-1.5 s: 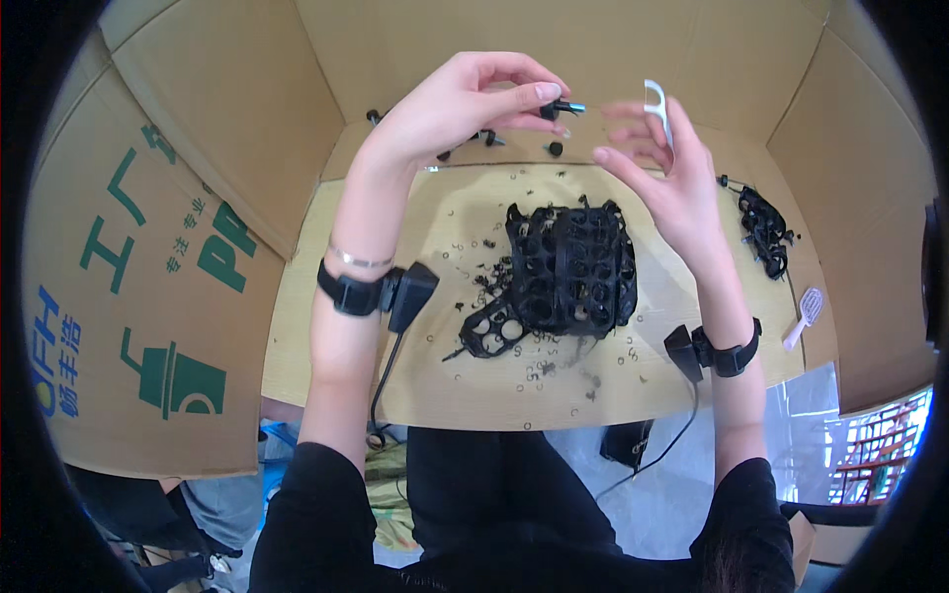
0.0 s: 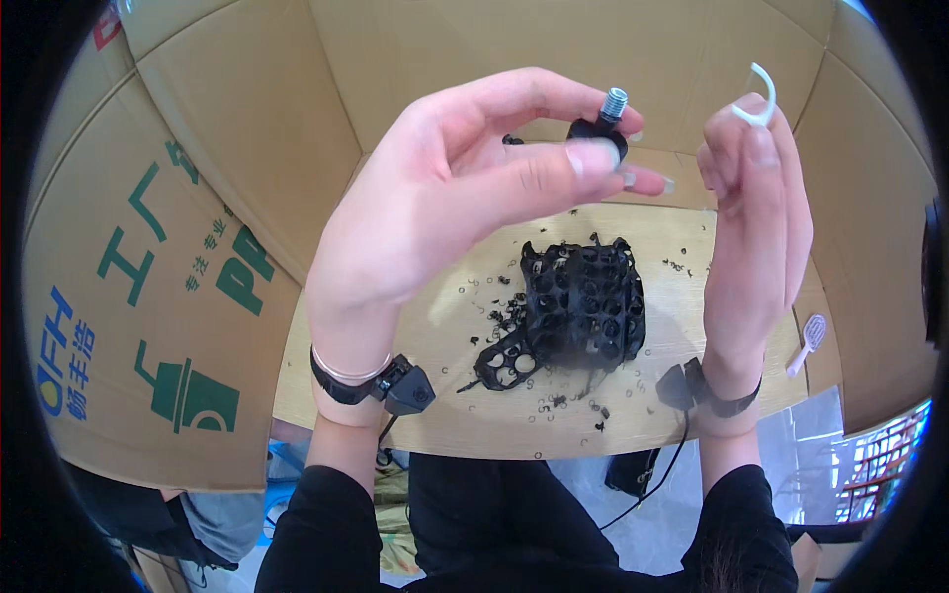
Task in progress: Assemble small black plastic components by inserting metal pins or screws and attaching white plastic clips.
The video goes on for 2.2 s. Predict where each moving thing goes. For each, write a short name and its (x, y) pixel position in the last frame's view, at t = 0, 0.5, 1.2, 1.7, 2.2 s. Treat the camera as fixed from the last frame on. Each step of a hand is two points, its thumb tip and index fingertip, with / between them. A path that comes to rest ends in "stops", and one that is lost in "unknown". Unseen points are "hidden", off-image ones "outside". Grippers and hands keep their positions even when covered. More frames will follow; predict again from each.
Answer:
black rubber foot with metal screw: (602, 127) (636, 185) (603, 104) (656, 161) (674, 181)
white dental floss pick: (758, 113) (798, 161) (861, 180) (786, 157) (817, 155)
left hand: (583, 131)/(617, 114) (623, 220)/(627, 162) (587, 132)/(594, 89) (645, 192)/(649, 126) (675, 207)/(660, 117)
right hand: (760, 135)/(715, 146) (657, 179)/(751, 191) (772, 149)/(823, 209) (676, 166)/(734, 199) (808, 171)/(761, 160)

